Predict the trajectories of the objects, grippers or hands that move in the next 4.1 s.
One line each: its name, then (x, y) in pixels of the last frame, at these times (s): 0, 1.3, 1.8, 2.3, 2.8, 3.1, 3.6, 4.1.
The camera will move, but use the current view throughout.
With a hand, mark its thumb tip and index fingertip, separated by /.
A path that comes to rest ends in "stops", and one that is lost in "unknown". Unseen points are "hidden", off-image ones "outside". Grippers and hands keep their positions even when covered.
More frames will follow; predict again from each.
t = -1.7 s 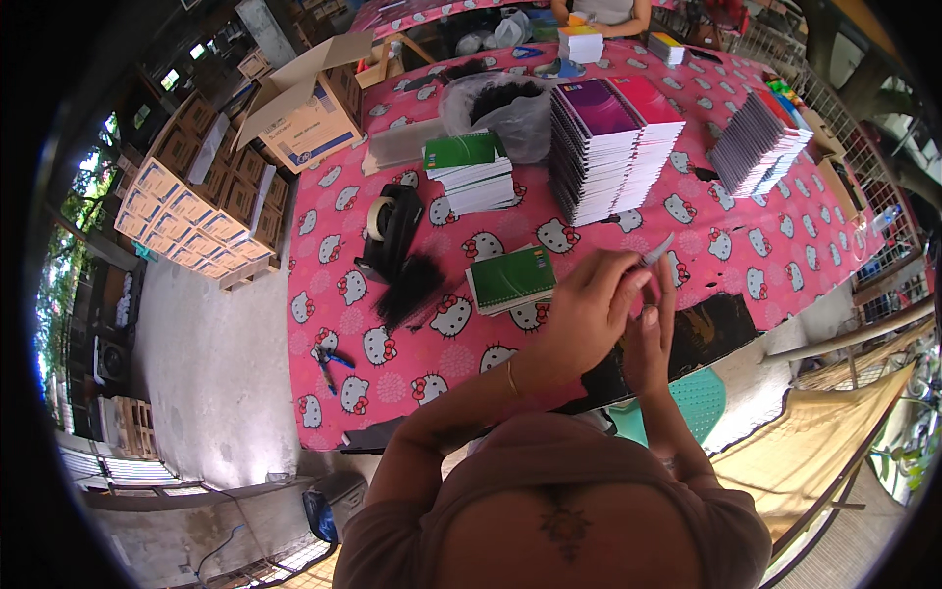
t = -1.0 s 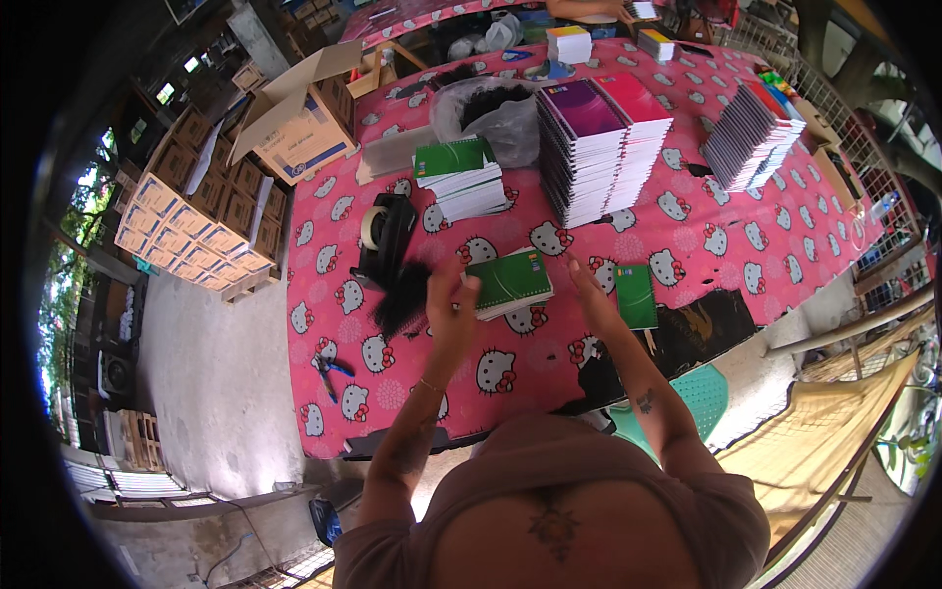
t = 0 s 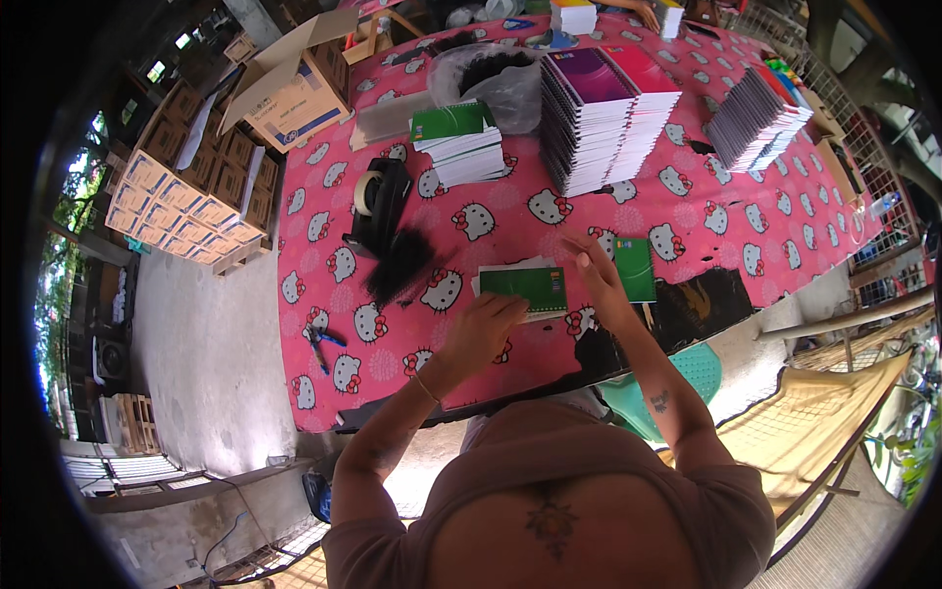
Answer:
black spiral coil: hidden hidden hidden hidden hidden (434, 267) (458, 286) (474, 282)
left hand: (521, 321)/(525, 304) (493, 296)/(508, 269) (487, 299)/(489, 271) (485, 298)/(492, 267) (443, 266)/(442, 255) (445, 272)/(441, 256) (462, 296)/(461, 279) (478, 302)/(480, 273)
right hand: (579, 255)/(565, 235) (537, 295)/(546, 263) (520, 303)/(520, 285) (520, 300)/(518, 276) (537, 300)/(529, 281) stops

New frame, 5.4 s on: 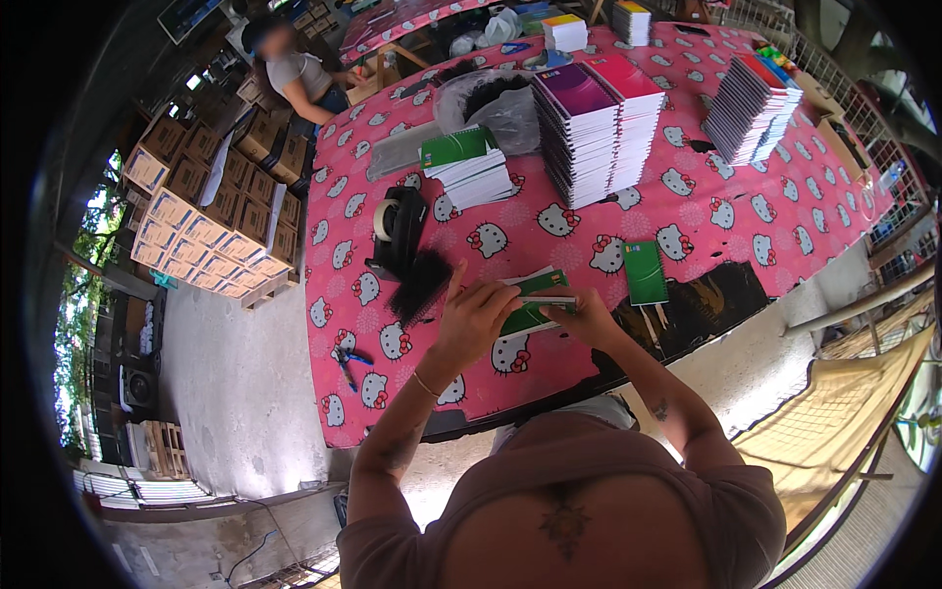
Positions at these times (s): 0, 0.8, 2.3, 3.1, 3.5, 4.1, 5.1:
green spiral notebook: (533, 300) (538, 300) (583, 235) (637, 274) stops
left hand: (515, 302)/(517, 288) (557, 328)/(526, 282) (585, 274)/(586, 253) (529, 329)/(534, 311) (520, 310)/(524, 299) (508, 305)/(502, 274) (475, 321)/(470, 310)
right hand: (544, 310)/(534, 293) (546, 307)/(536, 289) (593, 301)/(621, 242) (582, 308)/(578, 269) (580, 327)/(579, 294) (554, 304)/(558, 281) (548, 313)/(536, 297)

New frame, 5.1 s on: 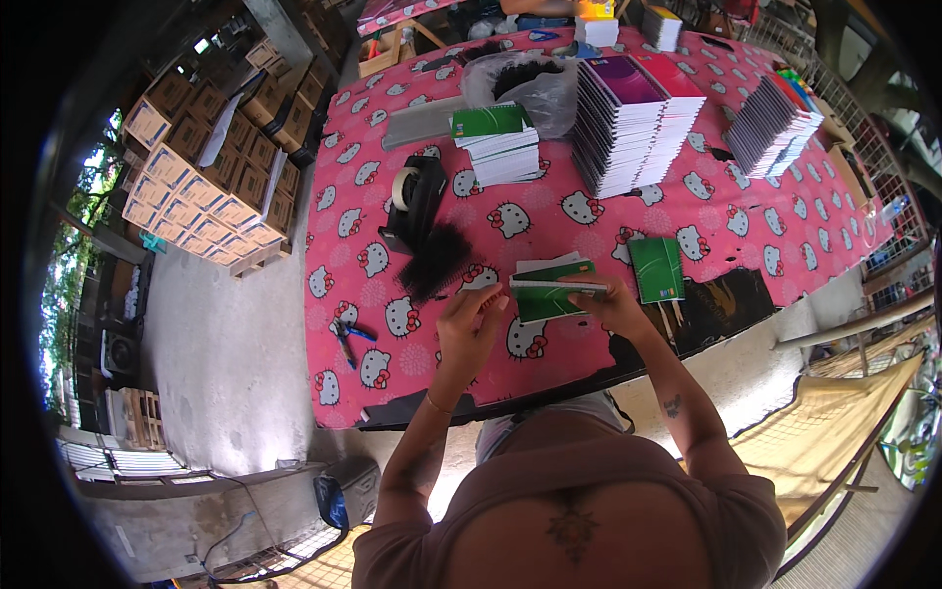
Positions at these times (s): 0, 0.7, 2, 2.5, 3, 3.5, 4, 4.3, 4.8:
green spiral notebook: (559, 287) (561, 284) (559, 282) (545, 291) (546, 285) (571, 280) (578, 277) (644, 227) (666, 272)
black spiral coil: (493, 293) (509, 281) (547, 270) (551, 280) (552, 274) (574, 273) (626, 261) (663, 253) hidden
left hand: (503, 301)/(499, 289) (511, 279)/(509, 272) (568, 319)/(547, 269) (589, 332)/(564, 276) (594, 340)/(577, 283) (583, 284)/(584, 268) (585, 289)/(590, 276) (612, 261)/(617, 238) (550, 308)/(557, 295)
right hand: (572, 300)/(561, 283) (573, 296)/(562, 279) (567, 295)/(557, 274) (570, 302)/(558, 282) (568, 296)/(560, 277) (594, 288)/(588, 270) (608, 288)/(605, 281) (632, 263)/(645, 232) (622, 286)/(633, 251)

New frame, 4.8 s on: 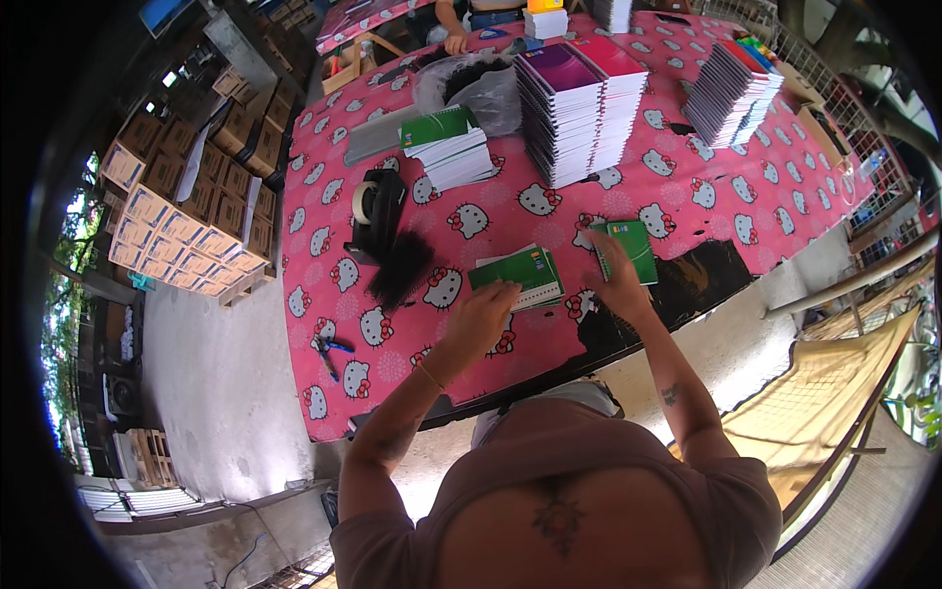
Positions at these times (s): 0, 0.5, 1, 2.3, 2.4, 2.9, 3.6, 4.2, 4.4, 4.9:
black spiral coil: hidden hidden hidden hidden hidden (446, 273) (469, 265) (493, 262) (498, 260) (515, 266)
left hand: (510, 302)/(516, 289) (503, 276)/(504, 270) (520, 298)/(517, 274) (414, 271)/(408, 256) (416, 278)/(410, 258) (454, 284)/(451, 274) (480, 271)/(464, 237) (507, 282)/(462, 234) (509, 271)/(459, 220) (525, 277)/(485, 225)
right hand: (583, 273)/(590, 236) (558, 298)/(557, 272) (570, 276)/(568, 236) (529, 283)/(525, 265) (530, 284)/(521, 269) (531, 279)/(521, 267) (531, 283)/(521, 268) stops

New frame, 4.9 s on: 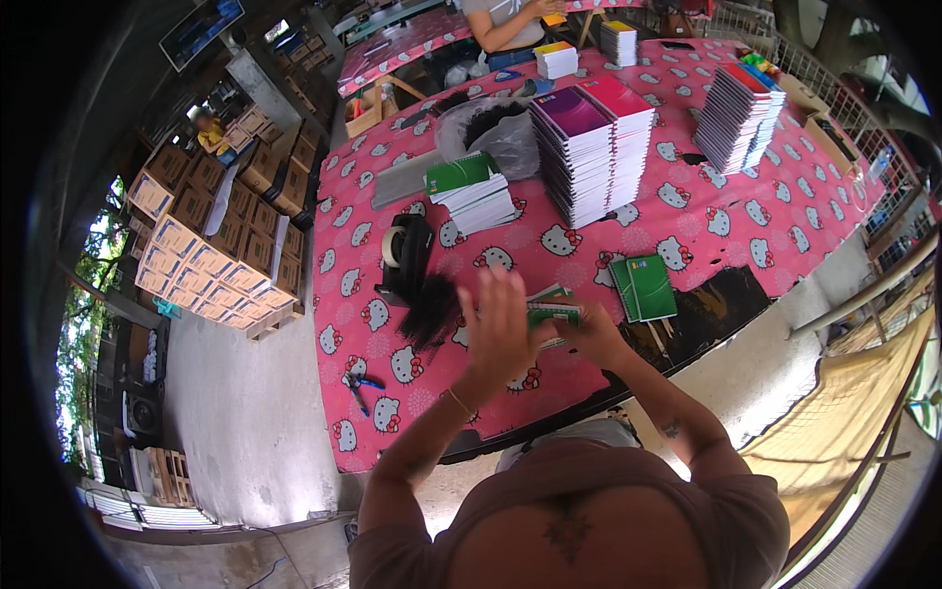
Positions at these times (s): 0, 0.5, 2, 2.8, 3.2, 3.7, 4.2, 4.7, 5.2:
green spiral notebook: (545, 315) (523, 319) (643, 282) stops
black spiral coil: hidden hidden hidden hidden hidden (450, 330) (479, 315) (493, 312) (510, 304)
left hand: (548, 316)/(510, 268) (571, 353)/(544, 305) (545, 351)/(546, 331) (545, 326)/(547, 314) (458, 317)/(453, 312) (471, 335)/(462, 327) (484, 322)/(480, 315) (493, 318)/(492, 305) (535, 331)/(496, 290)
right hand: (550, 325)/(540, 309) (544, 328)/(533, 307) (634, 332)/(639, 286) (566, 329)/(568, 304) (550, 326)/(552, 312) (551, 325)/(544, 310) (553, 320)/(544, 305) stops

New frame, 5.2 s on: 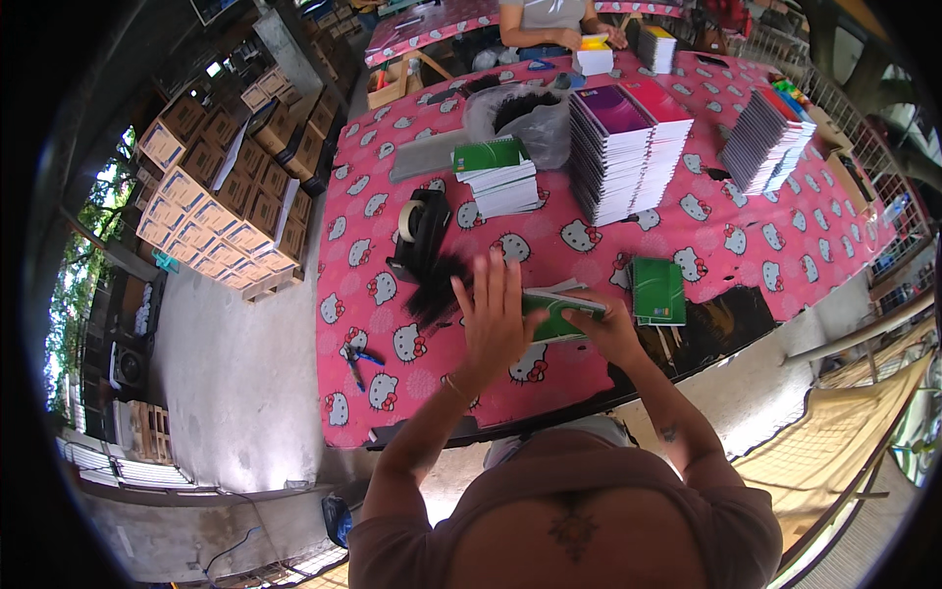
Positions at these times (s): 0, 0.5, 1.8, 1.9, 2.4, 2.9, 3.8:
black spiral coil: (528, 293) (527, 303) (523, 287) (533, 274) (541, 289) (556, 300) (569, 298)
left hand: (550, 323)/(516, 277) (540, 327)/(527, 296) (534, 296)/(522, 254) (548, 318)/(524, 267) (559, 358)/(540, 311) (567, 307)/(534, 257) (571, 306)/(571, 288)

